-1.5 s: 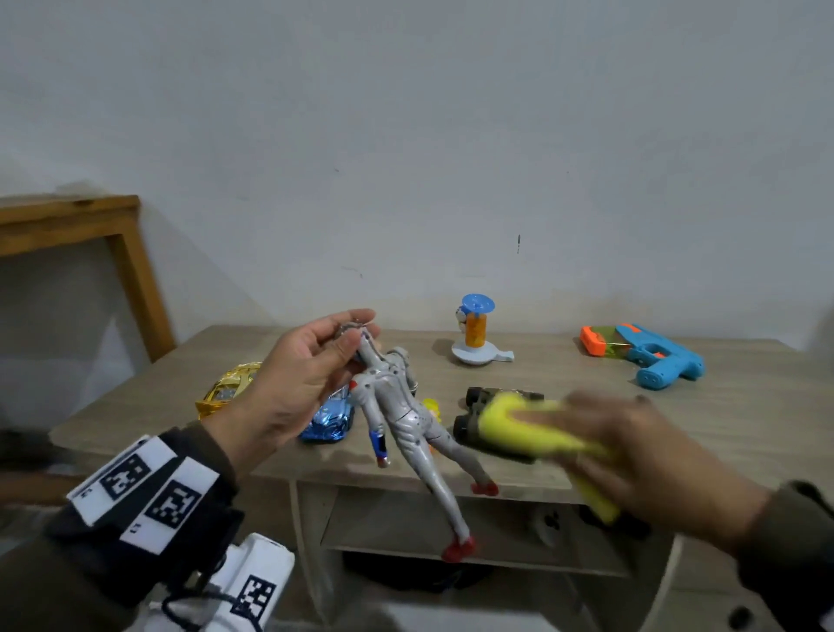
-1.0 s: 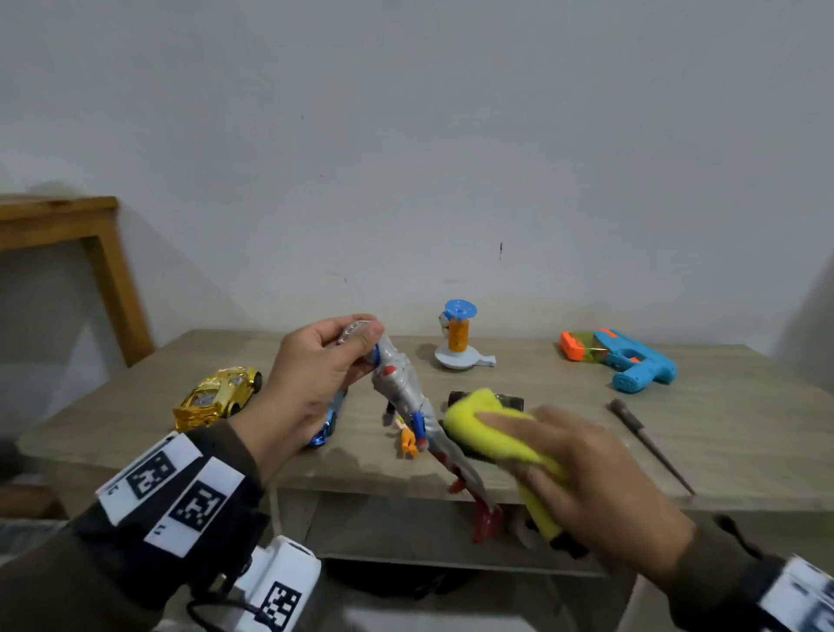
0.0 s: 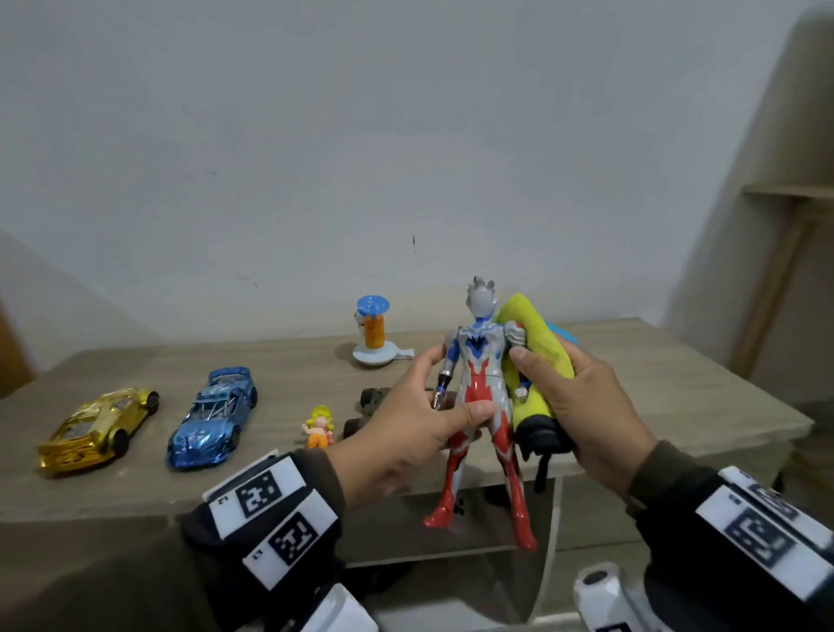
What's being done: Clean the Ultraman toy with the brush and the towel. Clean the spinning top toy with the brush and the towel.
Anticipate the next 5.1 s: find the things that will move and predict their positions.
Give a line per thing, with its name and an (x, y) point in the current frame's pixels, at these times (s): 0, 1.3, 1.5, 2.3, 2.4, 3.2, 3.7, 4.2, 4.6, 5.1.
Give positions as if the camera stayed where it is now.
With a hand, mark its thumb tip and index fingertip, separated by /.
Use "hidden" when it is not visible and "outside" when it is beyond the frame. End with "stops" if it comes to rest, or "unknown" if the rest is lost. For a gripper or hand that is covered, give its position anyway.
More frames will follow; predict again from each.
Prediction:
yellow towel with black edge: (538, 371) (645, 391) stops
brown makeup brush: hidden (548, 405) (553, 406) (478, 324) (474, 320) (474, 281) (406, 333) (387, 362) (365, 392) (383, 399)
blue, orange and white spinning top toy: (374, 331) (374, 331) (374, 331) (374, 330) (375, 330) (384, 313) (330, 422) (334, 437) (349, 441) (344, 440)
left hand: (498, 408)/(457, 345) (499, 407)/(469, 370) (499, 407)/(476, 369) (372, 298)/(364, 308) (373, 298)/(365, 307) (363, 289)/(368, 279) (300, 405)/(306, 373) (304, 428)/(310, 392) (320, 435)/(327, 403) (315, 436)/(319, 401)
right hand: (514, 352)/(507, 332) (543, 412)/(548, 386) (553, 400)/(553, 389) (486, 321)/(480, 319) (481, 315)/(476, 313) (485, 285)/(472, 275) (431, 312)/(404, 321) (391, 336)/(381, 354) (365, 369)/(360, 391) (372, 356)/(371, 387)

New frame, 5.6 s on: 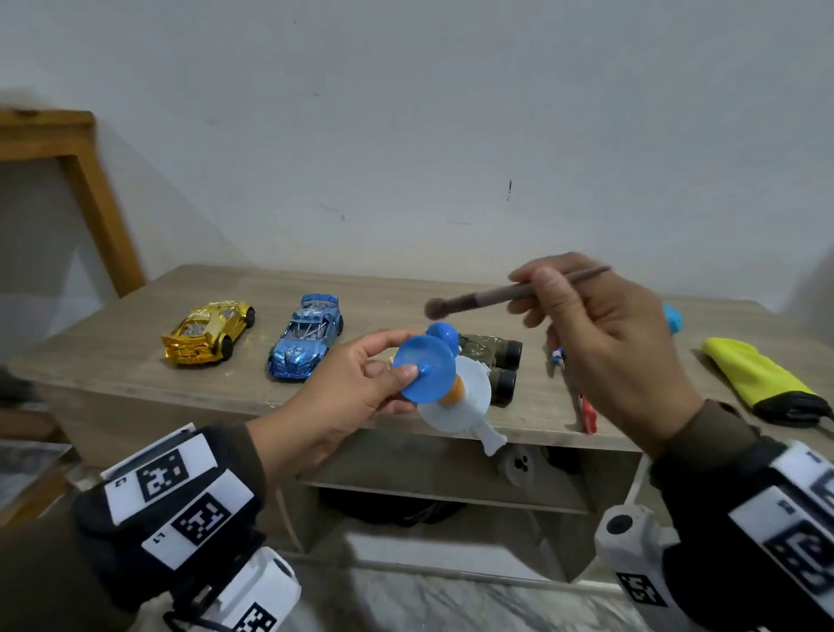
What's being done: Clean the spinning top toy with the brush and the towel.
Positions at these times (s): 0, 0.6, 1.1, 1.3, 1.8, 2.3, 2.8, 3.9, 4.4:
yellow towel with black edge: (765, 381) (765, 381) (765, 381) (765, 381) (765, 381) (740, 371) (753, 363) (673, 278) (544, 351)
brown makeup brush: (515, 292) (534, 316) (544, 335) (631, 277) (712, 393) stops
blue, orange and white spinning top toy: (444, 386) (443, 340) (446, 329) (459, 318) (569, 312) (631, 310) (634, 309) (524, 310) (497, 272)
left hand: (422, 363)/(425, 335) (410, 318)/(412, 290) (426, 298)/(420, 275) (437, 282)/(434, 260) (557, 269)/(562, 250) (617, 273)/(629, 257) (622, 270)/(635, 252) (502, 269)/(506, 238) (475, 239)/(476, 213)
right hand: (544, 272)/(512, 285) (548, 282)/(532, 319) (564, 292)/(540, 325) (660, 269)/(641, 264) (708, 402)/(701, 387) (740, 364)/(748, 349) (752, 350)/(753, 338) (661, 285)/(635, 257) (563, 359)/(525, 350)

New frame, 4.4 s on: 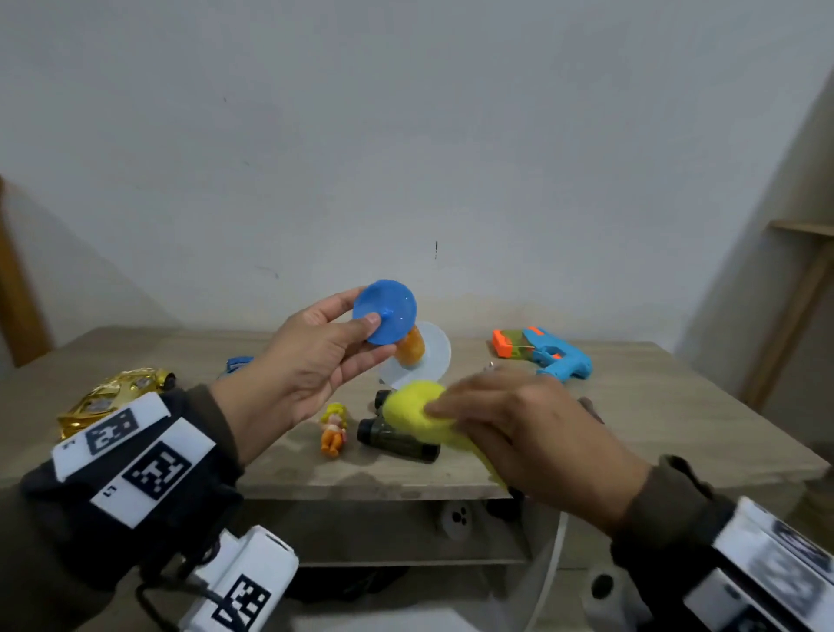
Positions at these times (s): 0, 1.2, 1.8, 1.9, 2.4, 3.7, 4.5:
yellow towel with black edge: (437, 420) (405, 358) (497, 393) (545, 380) (651, 419) (669, 422) (669, 422)
brown makeup brush: (590, 410) (590, 410) (590, 410) (590, 410) (590, 410) (572, 332) (462, 297)
blue, orange and white spinning top toy: (405, 340) (421, 411) (395, 330) (406, 334) (494, 341) (412, 312) (383, 331)
left hand: (382, 312)/(385, 286) (381, 437)/(433, 428) (367, 304)/(367, 282) (378, 299)/(380, 281) (474, 302)/(479, 291) (402, 280)/(404, 274) (377, 306)/(374, 309)
right hand: (461, 422)/(428, 415) (430, 359)/(403, 360) (503, 384)/(481, 368) (551, 369)/(533, 352) (647, 421)/(642, 406) (578, 329)/(570, 325) (475, 297)/(469, 293)

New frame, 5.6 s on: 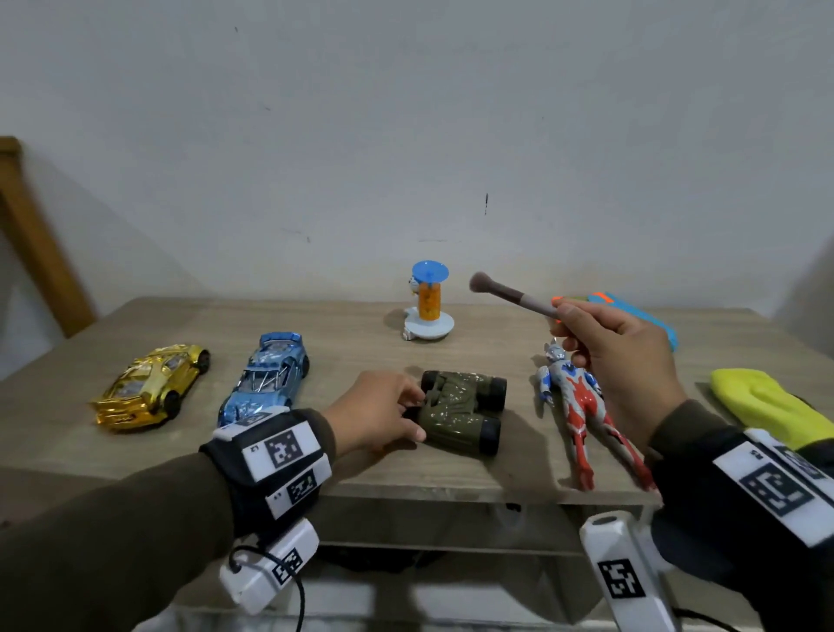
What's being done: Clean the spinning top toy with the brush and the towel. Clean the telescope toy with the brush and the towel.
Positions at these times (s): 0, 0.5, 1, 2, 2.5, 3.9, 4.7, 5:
brown makeup brush: (541, 308) (541, 316) (539, 325) (569, 376) (566, 418) (581, 404) (535, 457) (500, 494)
olive green toy binoculars: (455, 410) (470, 397) (452, 377) (392, 439) (408, 447) (419, 410) (437, 414) (434, 421)
left hand: (426, 433)/(425, 392) (439, 411)/(438, 390) (428, 366)/(425, 366) (334, 399)/(360, 376) (356, 401)/(384, 378) (370, 372)/(389, 347) (390, 373)/(407, 343) (397, 375)/(409, 341)
right hand: (564, 305)/(550, 300) (565, 315)/(555, 312) (561, 321)/(550, 317) (597, 346)/(587, 331) (595, 360)/(569, 367) (646, 307)/(599, 356) (581, 305)/(546, 372) (522, 328)/(511, 390)

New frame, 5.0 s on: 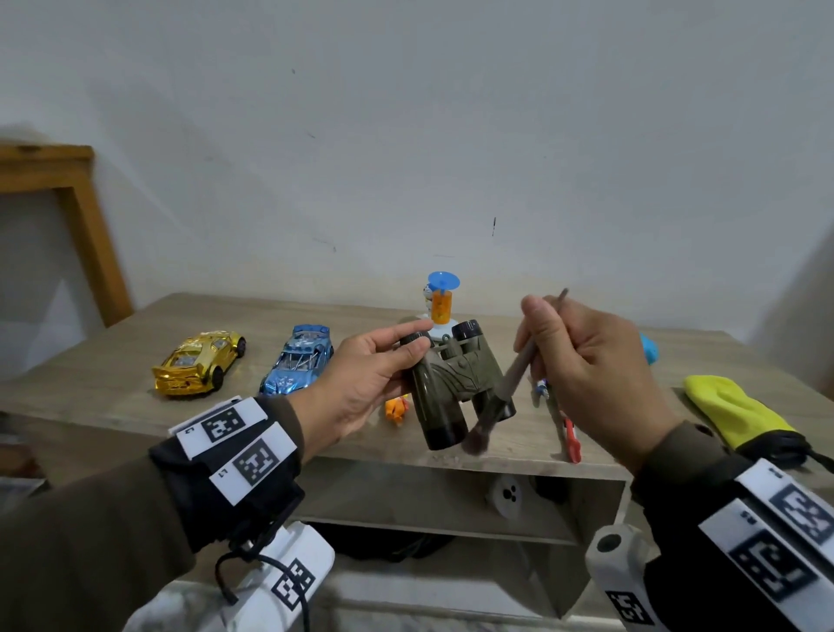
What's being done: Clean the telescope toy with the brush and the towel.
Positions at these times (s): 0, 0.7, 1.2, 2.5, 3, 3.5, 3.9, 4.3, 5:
yellow towel with black edge: (743, 417) (743, 417) (743, 417) (743, 417) (718, 402) (664, 348) (571, 376) (509, 313) (497, 342)
brown makeup brush: (515, 373) (507, 393) (546, 368) (689, 422) (676, 415) stops
olive green toy binoculars: (453, 382) (445, 383) (441, 375) (578, 387) (587, 392) (568, 381) (500, 340) (476, 351) (421, 339)
left hand: (426, 344)/(436, 319) (417, 350)/(428, 325) (401, 350)/(415, 327) (541, 351)/(560, 336) (556, 355)/(572, 343) (533, 346)/(548, 331) (470, 308)/(482, 289) (454, 314)/(467, 291) (382, 308)/(394, 286)
right hand: (528, 294)/(518, 344) (507, 311)/(508, 363) (570, 299)/(553, 340) (687, 440)/(686, 432) (704, 403)/(719, 391) (661, 339)/(661, 318) (569, 386)/(552, 361) (513, 318)/(500, 290) (498, 348)/(478, 325)

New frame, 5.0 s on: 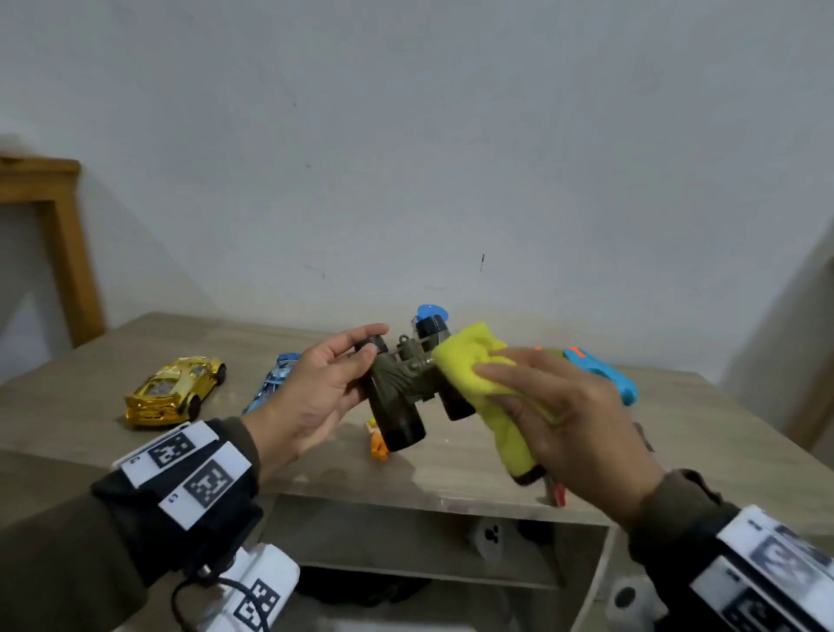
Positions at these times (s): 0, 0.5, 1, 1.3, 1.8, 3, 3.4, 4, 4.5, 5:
yellow towel with black edge: (493, 391) (538, 382) (534, 403) (517, 394) (500, 378) (530, 394) (526, 379) (580, 388) (575, 370) (703, 429)
olive green toy binoculars: (413, 379) (444, 376) (458, 395) (455, 395) (477, 361) (445, 357) (473, 367) (507, 365) (500, 379) (536, 400)
left hand: (375, 347)/(388, 325) (390, 353)/(406, 325) (414, 369)/(431, 340) (425, 383)/(446, 355) (465, 318)/(475, 341) (403, 341)/(420, 315) (436, 334)/(448, 326) (453, 374)/(437, 356) (471, 367)/(464, 331) (509, 376)/(505, 345)
right hand: (493, 395)/(473, 371) (532, 367)/(521, 336) (497, 410)/(512, 333) (488, 417)/(497, 336) (508, 400)/(485, 348) (529, 412)/(512, 384) (492, 412)/(498, 344) (540, 384)/(546, 333) (548, 375)/(564, 332) (675, 418)/(673, 388)

